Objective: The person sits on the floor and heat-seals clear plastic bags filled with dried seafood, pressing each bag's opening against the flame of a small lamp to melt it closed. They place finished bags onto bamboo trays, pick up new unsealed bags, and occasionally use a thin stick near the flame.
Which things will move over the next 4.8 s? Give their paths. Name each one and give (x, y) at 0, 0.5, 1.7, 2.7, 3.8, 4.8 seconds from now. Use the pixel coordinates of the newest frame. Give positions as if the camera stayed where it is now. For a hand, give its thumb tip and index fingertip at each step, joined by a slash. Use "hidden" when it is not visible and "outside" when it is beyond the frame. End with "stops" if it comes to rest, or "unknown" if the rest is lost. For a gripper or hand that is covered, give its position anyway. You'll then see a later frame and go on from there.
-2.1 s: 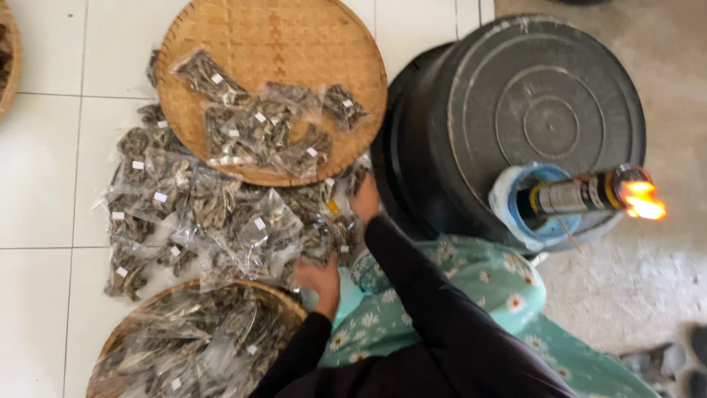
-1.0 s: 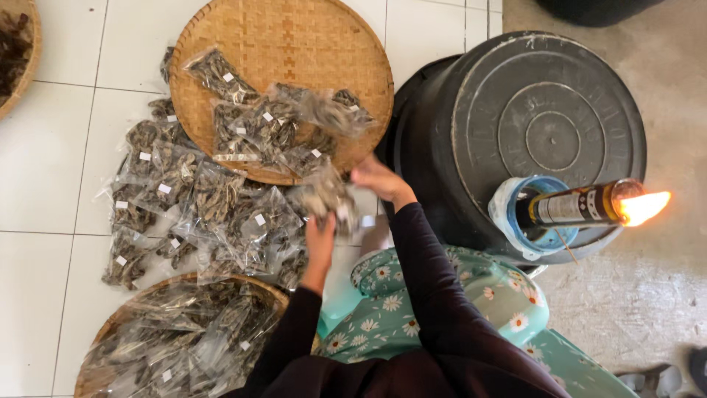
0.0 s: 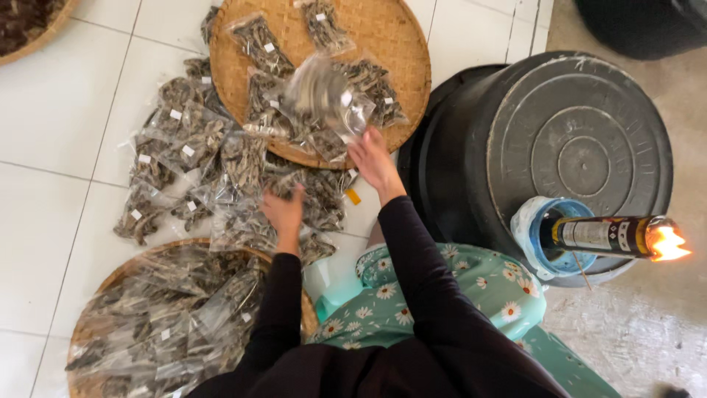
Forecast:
clear bag of dried seafood: (329, 97) (357, 30) (357, 30) (357, 30) hidden hidden
clear bag of dried seafood: (285, 188) (327, 158) (319, 54) (319, 54) hidden hidden
clear bag of dried seafood: hidden hidden hidden (289, 166) (299, 162) (354, 114)
left hand: (302, 178)/(266, 182) (335, 202)/(321, 184) (328, 205)/(280, 206) (312, 256)/(313, 218) (343, 147)/(331, 138) (296, 152)/(234, 141)
right hand: (357, 131)/(353, 133) (343, 177)/(330, 166) (331, 195)/(348, 193) (322, 212)/(360, 182) (374, 151)/(371, 156) (378, 119)/(375, 121)

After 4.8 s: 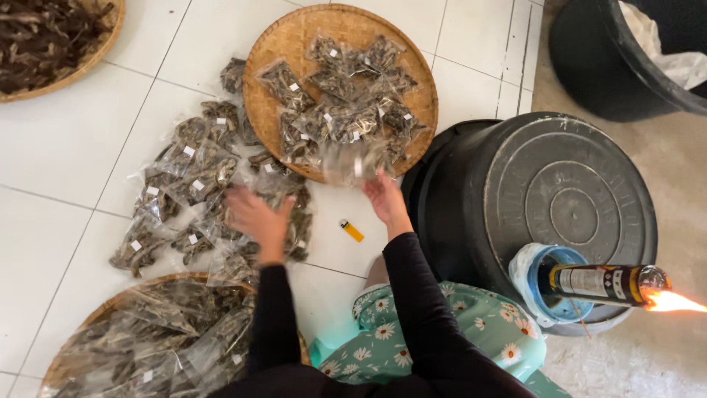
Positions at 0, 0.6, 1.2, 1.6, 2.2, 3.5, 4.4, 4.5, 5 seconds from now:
clear bag of dried seafood: (252, 210) (320, 138) hidden hidden hidden hidden hidden hidden hidden
clear bag of dried seafood: (296, 230) (319, 236) (346, 159) (355, 124) hidden hidden hidden hidden hidden
clear bag of dried seafood: hidden hidden (285, 188) (286, 179) (346, 102) (350, 102) hidden hidden hidden
clear bag of dried seafood: hidden hidden hidden hidden hidden hidden (289, 269) (289, 269) (295, 246)
yellow lighter: (351, 230) (351, 230) (351, 230) (351, 230) (351, 230) (351, 230) (351, 230) (351, 230) (335, 204)
left hand: (299, 191)/(240, 178) (320, 172)/(290, 155) (293, 190)/(282, 194) (279, 159)/(283, 165) (289, 174)/(248, 136) (281, 206)/(242, 202) (280, 256)/(276, 223) (287, 257)/(297, 233) (291, 244)/(290, 216)
right hand: (379, 164)/(376, 166) (299, 252)/(334, 236) (365, 173)/(357, 161) (332, 191)/(334, 185) (376, 162)/(359, 166) (327, 173)/(331, 168) (400, 123)/(410, 115) (401, 139)/(406, 132) (334, 208)/(335, 193)

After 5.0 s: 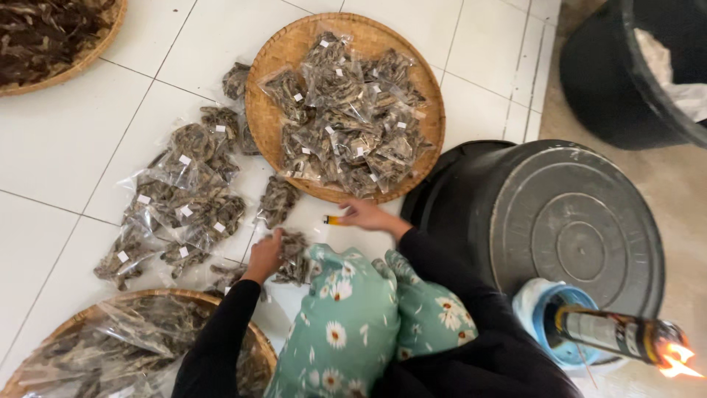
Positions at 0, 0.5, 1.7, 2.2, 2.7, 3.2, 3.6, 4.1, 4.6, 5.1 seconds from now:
clear bag of dried seafood: (291, 258) (317, 243) hidden hidden hidden hidden hidden hidden hidden hidden
clear bag of dried seafood: (230, 279) (230, 279) (371, 110) hidden hidden hidden hidden hidden hidden hidden
clear bag of dried seafood: (277, 200) (277, 200) (280, 201) (319, 221) (320, 217) (352, 157) hidden hidden hidden hidden
clear bag of dried seafood: (247, 135) (247, 135) (247, 135) (247, 135) (247, 135) (250, 146) (270, 193) (370, 84) (370, 52) (370, 52)
clear bag of dried seafood: (236, 81) (236, 81) (236, 81) (236, 81) (236, 81) (236, 81) (236, 81) (236, 81) (225, 71) (298, 119)
left hand: (286, 255)/(286, 226) (307, 255)/(301, 238) (294, 210)/(259, 196) (294, 216)/(267, 208) (273, 188)/(277, 188) (251, 151)/(253, 158) (279, 219)/(278, 218) (239, 99)/(202, 87) (217, 104)/(226, 106) (246, 144)/(200, 114)
right hand: (332, 221)/(334, 206) (313, 258)/(322, 223) (338, 182)/(338, 174) (309, 242)/(325, 207) (330, 233)/(319, 198) (332, 182)/(339, 156) (304, 194)/(306, 183) (376, 109)/(371, 108) (305, 128)/(309, 125) (301, 155)/(315, 140)

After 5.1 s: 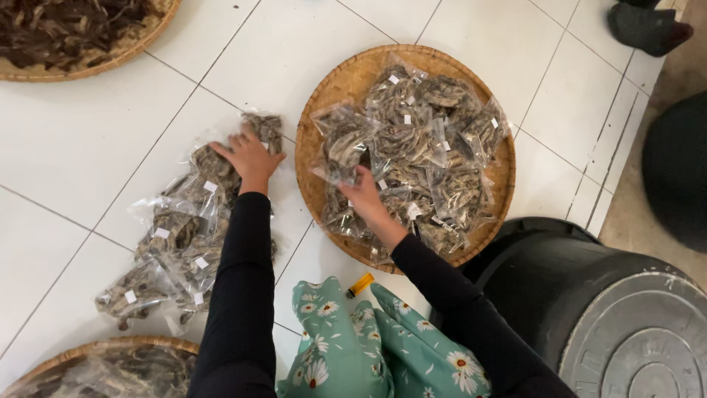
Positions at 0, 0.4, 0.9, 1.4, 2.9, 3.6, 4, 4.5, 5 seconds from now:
clear bag of dried seafood: (263, 130) (272, 103) (346, 135) hidden hidden hidden hidden hidden hidden
clear bag of dried seafood: (208, 186) (208, 186) (198, 187) (349, 139) (396, 123) hidden hidden hidden hidden
clear bag of dried seafood: (169, 230) (169, 230) (169, 230) (169, 230) (171, 236) (374, 131) (401, 134) hidden hidden
clear bag of dried seafood: hidden hidden hidden (201, 267) (201, 267) (201, 267) (224, 225) (426, 149) (437, 161)
clear bag of dried seafood: (133, 294) (133, 294) (133, 294) (133, 294) (133, 294) (133, 294) (133, 294) (133, 294) (254, 196)
left hand: (282, 158)/(240, 118) (304, 124)/(256, 110) (250, 184)/(191, 146) (314, 146)/(291, 123) (219, 235)/(191, 209) (290, 174)/(259, 153) (248, 225)/(191, 222) (176, 232)/(98, 229) (262, 202)/(254, 185)
right hand: (339, 183)/(356, 166) (339, 160)/(357, 138) (341, 155)/(352, 141) (358, 157)/(358, 143) (324, 220)/(322, 217) (377, 141)/(370, 141) (324, 198)/(327, 182) (420, 154)/(412, 150) (318, 225)/(323, 193)

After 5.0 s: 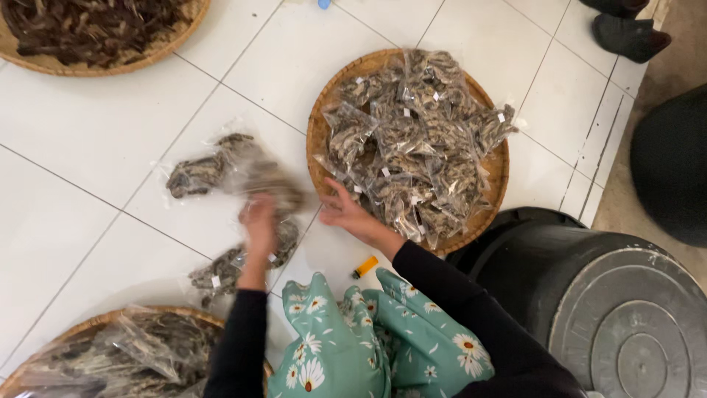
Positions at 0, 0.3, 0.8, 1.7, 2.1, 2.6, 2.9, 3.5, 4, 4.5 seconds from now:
clear bag of dried seafood: (268, 182) (394, 114) (406, 112) (406, 112) hidden hidden hidden hidden hidden hidden
clear bag of dried seafood: (218, 276) (218, 276) (287, 235) (297, 200) (438, 128) hidden hidden hidden hidden hidden
clear bag of dried seafood: (266, 199) (266, 199) (266, 199) (266, 199) (265, 186) (306, 179) (385, 170) (385, 170) (385, 170) hidden
clear bag of dried seafood: (197, 176) (197, 176) (197, 176) (197, 176) (197, 176) (197, 176) (197, 176) (202, 167) (258, 151) (424, 143)
clear bag of dried seafood: (240, 153) (240, 153) (240, 153) (240, 153) (240, 153) (240, 153) (240, 153) (240, 153) (274, 165) (423, 154)
left hand: (273, 193)/(266, 178) (286, 224)/(263, 190) (282, 255)/(264, 226) (313, 200)/(286, 176) (300, 201)/(258, 159) (323, 197)/(296, 174) (302, 163)/(260, 145) (196, 158)/(206, 160) (271, 154)/(262, 157) (421, 166)/(401, 148)
right hand: (325, 215)/(330, 186) (392, 146)/(395, 140) (311, 260)/(313, 218) (334, 223)/(345, 195) (435, 141)/(430, 138) (649, 240)/(680, 202) (532, 198)/(588, 199) (369, 200)/(370, 178) (376, 206)/(377, 193) (436, 239)/(418, 253)

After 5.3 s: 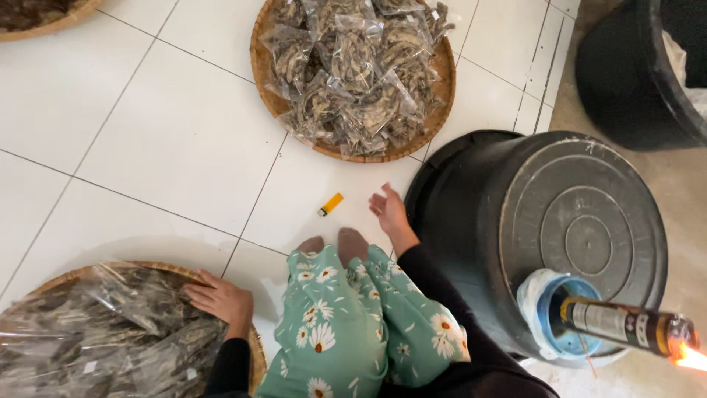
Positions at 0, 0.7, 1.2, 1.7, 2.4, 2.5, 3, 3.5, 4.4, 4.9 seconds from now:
bamboo tray of unsealed bags: (122, 343) (163, 315) (204, 255) (225, 240) stops
open clear bag of dried seafood: hidden hidden (304, 251) (304, 251) (304, 251) (314, 251) outside outside outside outside
left hand: (230, 279)/(194, 261) (297, 249)/(288, 213) (335, 231)/(345, 198) (352, 235)/(366, 202) (299, 232)/(280, 203) (301, 231)/(289, 207) (417, 323)/(460, 342) outside outside/(448, 386) (512, 307)/(500, 316)
right hand: (388, 176)/(379, 179) (426, 321)/(418, 315) (461, 386)/(454, 377) outside outside outside/(505, 396) outside outside outside (527, 303)/(544, 299)

